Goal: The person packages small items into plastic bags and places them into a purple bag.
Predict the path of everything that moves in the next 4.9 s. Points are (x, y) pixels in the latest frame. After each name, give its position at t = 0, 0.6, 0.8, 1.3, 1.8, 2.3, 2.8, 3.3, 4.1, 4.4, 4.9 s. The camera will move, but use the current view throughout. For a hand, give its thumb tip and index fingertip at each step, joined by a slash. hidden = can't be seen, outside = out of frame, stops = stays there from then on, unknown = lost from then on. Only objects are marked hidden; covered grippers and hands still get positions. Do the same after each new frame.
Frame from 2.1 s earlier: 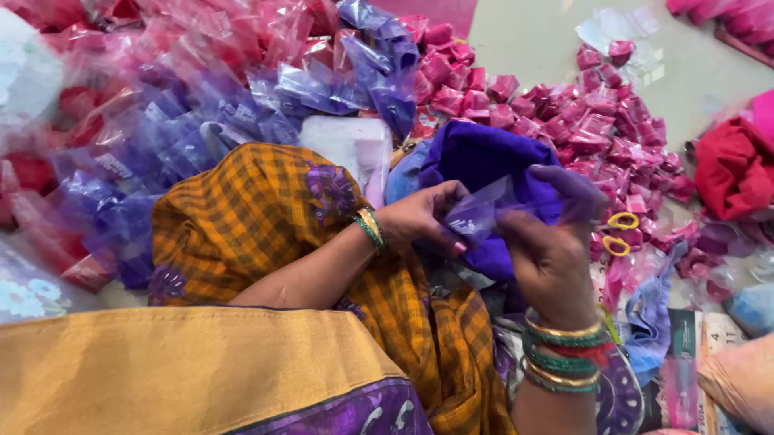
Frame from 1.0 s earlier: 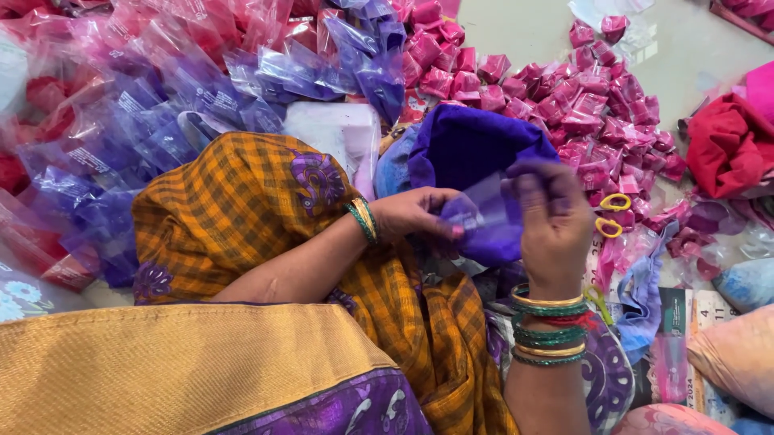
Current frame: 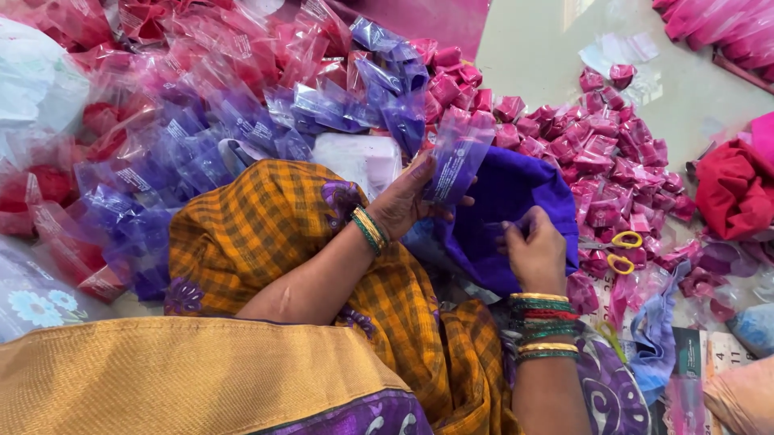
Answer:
clear plastic pouch of purple powder: (458, 157) (452, 157) (462, 168) (477, 205) (477, 208) (475, 197) (449, 181) (468, 202) (507, 218) (513, 222) (509, 208)
metal spoon: (496, 226) (495, 211) (517, 210) (567, 209) (528, 213) (539, 198) (498, 228) hidden hidden hidden (479, 252)
left hand: (426, 156)/(458, 152) (453, 194)/(451, 144) (455, 207)/(459, 155) (456, 241)/(475, 193) (454, 246)/(478, 201) (455, 212)/(472, 198) (418, 163)/(461, 191) (432, 188)/(468, 220) (470, 225)/(475, 218) (476, 232)/(477, 226) (458, 214)/(457, 211)
right hand: (503, 224)/(514, 231) (528, 213)/(540, 221) (557, 218)/(568, 228) (629, 232)/(635, 239) (540, 222)/(546, 224) (560, 217)/(569, 228) (501, 220)/(516, 222) (485, 229)/(508, 186) (530, 206)/(529, 212) (539, 209)/(540, 216) (526, 235)/(534, 226)

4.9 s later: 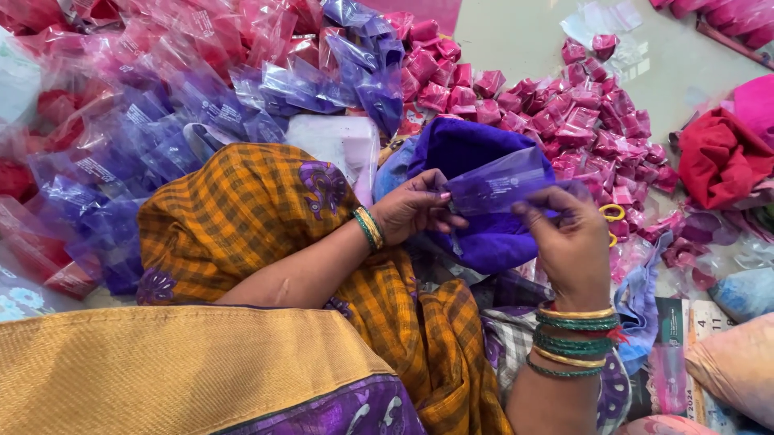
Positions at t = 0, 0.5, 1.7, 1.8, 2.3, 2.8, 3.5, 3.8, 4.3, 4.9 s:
clear plastic pouch of purple powder: (496, 185) (487, 201) (460, 166) (440, 111) outside outside outside outside outside hidden
clear printed plastic pouch: hidden hidden hidden hidden hidden hidden hidden hidden (436, 171) (458, 187)
left hand: (445, 194)/(444, 190) (450, 216)/(471, 206) (460, 175)/(464, 170) (438, 106)/(444, 89) outside (364, 141)/(364, 135) (322, 122)/(322, 119) (333, 109)/(329, 100) (436, 134)/(439, 132) (443, 157)/(436, 154)
right hand: (514, 213)/(522, 203) (516, 210)/(517, 197) (516, 196)/(519, 176) (529, 191)/(532, 176) (532, 178)/(535, 167) (541, 165)/(541, 155) (530, 167)/(532, 157) (524, 168)/(527, 158) (456, 192)/(455, 183) (473, 192)/(472, 180)

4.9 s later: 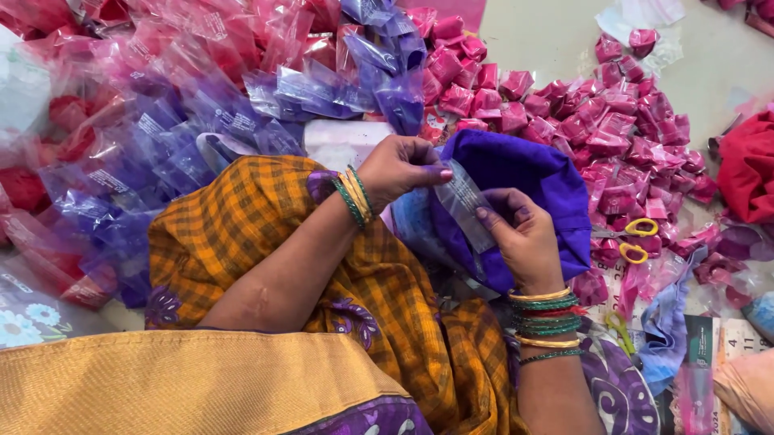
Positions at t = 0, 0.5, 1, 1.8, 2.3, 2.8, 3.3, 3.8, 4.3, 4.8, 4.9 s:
clear printed plastic pouch: (464, 205) (453, 247) (434, 249) (468, 184) (418, 187) (420, 191) (417, 186) stops
metal spoon: (476, 261) (476, 261) (476, 261) (476, 261) (476, 261) (476, 261) (476, 261) (495, 236) (511, 214) (501, 208) (500, 202)
left hand: (449, 174)/(442, 171) (455, 211)/(431, 202) (456, 205)/(455, 203) (459, 182)/(435, 134) (399, 145)/(397, 130) (407, 147)/(410, 135) (400, 138)/(412, 137) (396, 138)/(408, 144) stops
right hand: (480, 211)/(479, 199) (459, 218)/(454, 197) (465, 234)/(457, 223) (442, 241)/(456, 198) (416, 237)/(419, 205) (416, 248)/(412, 219) (559, 212)/(582, 186) (480, 269)/(489, 239) (515, 204)/(524, 209) (510, 199)/(519, 204) (518, 196)/(527, 204)

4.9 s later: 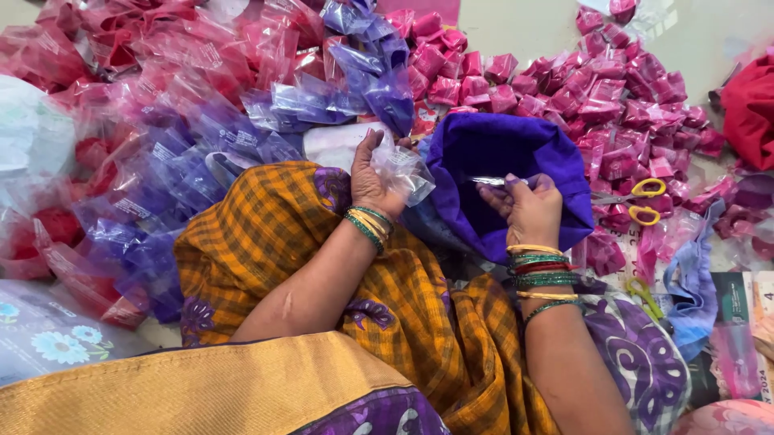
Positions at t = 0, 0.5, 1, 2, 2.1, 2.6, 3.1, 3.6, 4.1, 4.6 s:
metal spoon: (491, 181) (504, 178) (465, 184) (484, 183) (484, 180) (493, 173) (475, 183) (444, 187) (487, 187) (494, 176)
left hand: (373, 132)/(388, 133) (369, 138)/(405, 144) (366, 135)/(401, 136) (369, 134)/(384, 137) (368, 133)/(384, 138) (364, 133)/(389, 134) (364, 133)/(407, 135) (355, 138)/(378, 139) (361, 138)/(380, 143) (365, 141)/(389, 139)
right hand: (511, 173)/(521, 180) (544, 181)/(555, 189) (508, 181)/(523, 181) (486, 177)/(498, 181) (491, 172)/(504, 177) (529, 176)/(546, 187) (527, 185)/(538, 194) (463, 210)/(471, 229) (483, 183)/(495, 186) (522, 179)/(540, 188)

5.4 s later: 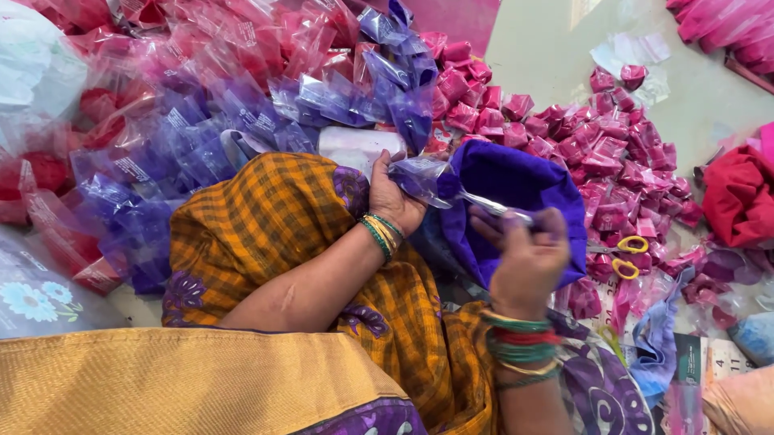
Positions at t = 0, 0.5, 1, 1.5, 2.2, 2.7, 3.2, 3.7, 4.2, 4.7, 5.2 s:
clear printed plastic pouch: (423, 180) (419, 180) (421, 186) (426, 181) (432, 180) (476, 189) (475, 183) (463, 175) (461, 153) (444, 159) (457, 182)
metal spoon: (484, 203) (527, 199) (491, 215) (517, 212) (482, 201) (525, 191) (521, 205) (568, 193) (495, 232) (495, 213) (555, 231)
left hand: (383, 151)/(404, 152) (380, 156)/(405, 153) (382, 153)/(411, 151) (385, 149)/(413, 150) (387, 149)/(424, 153) (445, 183)/(456, 173) (444, 186)/(461, 184) (441, 184)/(450, 173) (408, 142)/(454, 150) (408, 153)/(435, 155) (429, 162)/(433, 159)
right hand: (512, 210)/(521, 219) (540, 215)/(542, 216) (503, 211)/(513, 223) (545, 221)/(555, 233) (506, 209)/(512, 219) (540, 193)/(546, 202) (524, 204)/(534, 213) (613, 212)/(627, 225) (502, 222)/(512, 228) (517, 216)/(526, 225) (589, 250)/(597, 250)

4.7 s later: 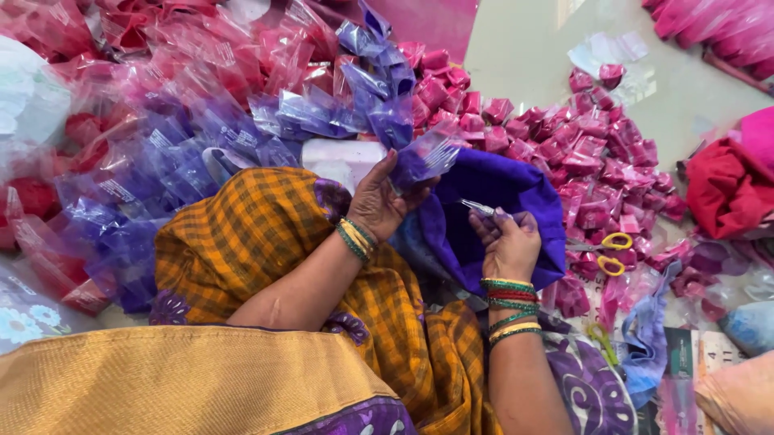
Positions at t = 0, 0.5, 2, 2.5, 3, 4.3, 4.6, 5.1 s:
clear printed plastic pouch: (426, 157) (439, 179) (441, 147) (430, 154) (431, 159) (447, 172) (453, 178) (452, 177)
metal spoon: (479, 208) (535, 222) (477, 223) (497, 217) (505, 220) (474, 195) (487, 193) (524, 192)
left hand: (390, 153)/(417, 153) (410, 161)/(415, 157) (394, 146)/(416, 138) (383, 140)/(415, 142) (390, 144)/(418, 147) (412, 163)/(430, 160) (427, 180)/(442, 172) (425, 180)/(434, 178)
right hand: (500, 209)/(508, 218) (568, 238)/(576, 238) (479, 216)/(485, 225) (526, 221)/(534, 228) (536, 220)/(547, 231) (476, 209)/(478, 208) (499, 204)/(503, 207) (545, 210)/(554, 227)

